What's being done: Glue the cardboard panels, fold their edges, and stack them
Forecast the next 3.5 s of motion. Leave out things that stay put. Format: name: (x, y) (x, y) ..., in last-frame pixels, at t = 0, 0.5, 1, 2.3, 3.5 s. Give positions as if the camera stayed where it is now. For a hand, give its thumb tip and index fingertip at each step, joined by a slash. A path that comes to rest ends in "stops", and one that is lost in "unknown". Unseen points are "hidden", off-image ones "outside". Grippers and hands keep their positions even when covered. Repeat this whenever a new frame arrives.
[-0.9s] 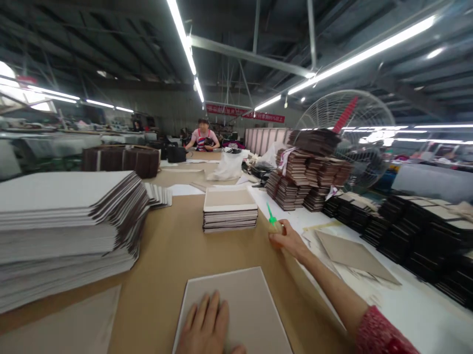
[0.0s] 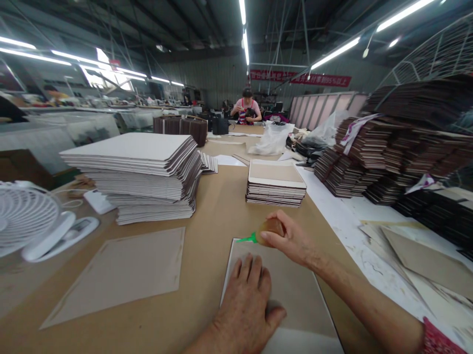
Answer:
amber glue bottle with green nozzle: (269, 231) (261, 228) (254, 224) (251, 222) (287, 225)
right hand: (264, 234)/(268, 222) (257, 233)/(260, 222) (254, 226)/(254, 221) (252, 223)/(252, 217) (287, 226)/(286, 221)

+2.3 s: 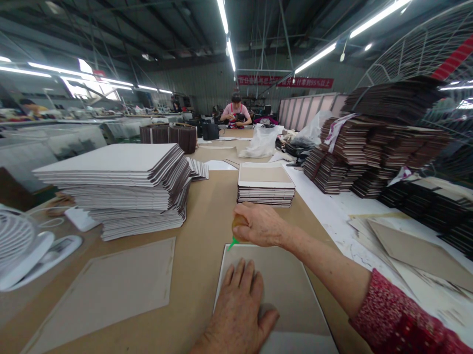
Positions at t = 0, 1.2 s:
amber glue bottle with green nozzle: (239, 226) (275, 226)
right hand: (240, 227)/(240, 221) (275, 227)/(274, 222)

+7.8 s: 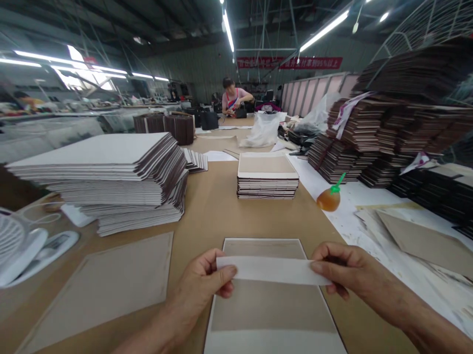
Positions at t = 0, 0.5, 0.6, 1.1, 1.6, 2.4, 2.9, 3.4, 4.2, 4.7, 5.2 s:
white paper strip: (272, 270) (268, 255) (267, 254) (264, 249) (262, 247) (259, 244) (259, 244) (259, 245) (262, 248) stops
left hand: (237, 265)/(230, 274) (233, 251)/(231, 265) (233, 251)/(232, 265) (230, 244)/(223, 241) (231, 243)/(221, 240) (235, 242)/(221, 242) (234, 243)/(221, 243) (231, 251)/(232, 245) (218, 261)/(221, 256) (229, 298)/(238, 271) (242, 284)/(245, 257)
right hand: (312, 260)/(318, 273) (299, 244)/(300, 247) (298, 244)/(300, 244) (294, 243)/(298, 240) (294, 244)/(300, 240) (293, 240)/(295, 236) (293, 240)/(295, 237) (294, 242)/(287, 244) (333, 262)/(318, 260) (315, 265)/(302, 258) (308, 263)/(292, 252)

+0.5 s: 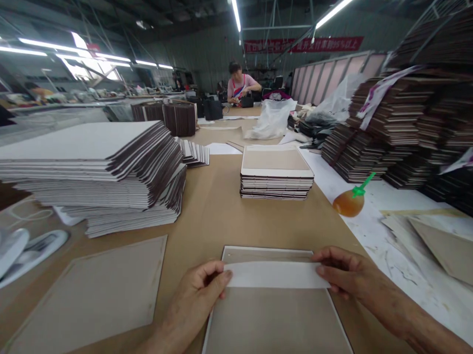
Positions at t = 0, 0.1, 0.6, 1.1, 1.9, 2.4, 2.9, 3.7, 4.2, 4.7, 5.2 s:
white paper strip: (275, 275) (274, 274) (270, 264) (268, 260) (265, 257) (265, 257) (264, 258) (267, 263) stops
left hand: (232, 269)/(230, 285) (232, 269)/(230, 285) (230, 257)/(221, 252) (230, 254)/(220, 250) (235, 254)/(219, 252) (234, 255)/(219, 252) (231, 264)/(232, 255) (214, 279)/(219, 270) (224, 331)/(238, 296) (243, 308)/(246, 274) (245, 309)/(249, 273)
right hand: (315, 264)/(315, 266) (313, 263)/(316, 262) (306, 257)/(311, 253) (306, 257)/(313, 251) (306, 254)/(308, 248) (306, 254)/(307, 249) (307, 257)/(298, 259) (361, 290)/(339, 284) (338, 296)/(318, 282) (324, 286)/(303, 268) (321, 284)/(305, 266)

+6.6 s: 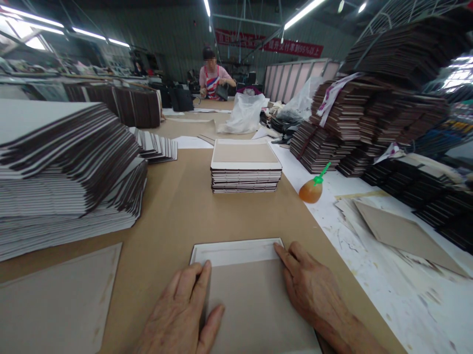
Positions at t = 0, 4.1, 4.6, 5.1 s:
cardboard panel with dark brown backing: (245, 295) hidden (183, 234) (240, 198)
right hand: (288, 264)/(276, 246) (270, 256)/(267, 229) (275, 278)/(260, 237) (347, 230)/(317, 195)

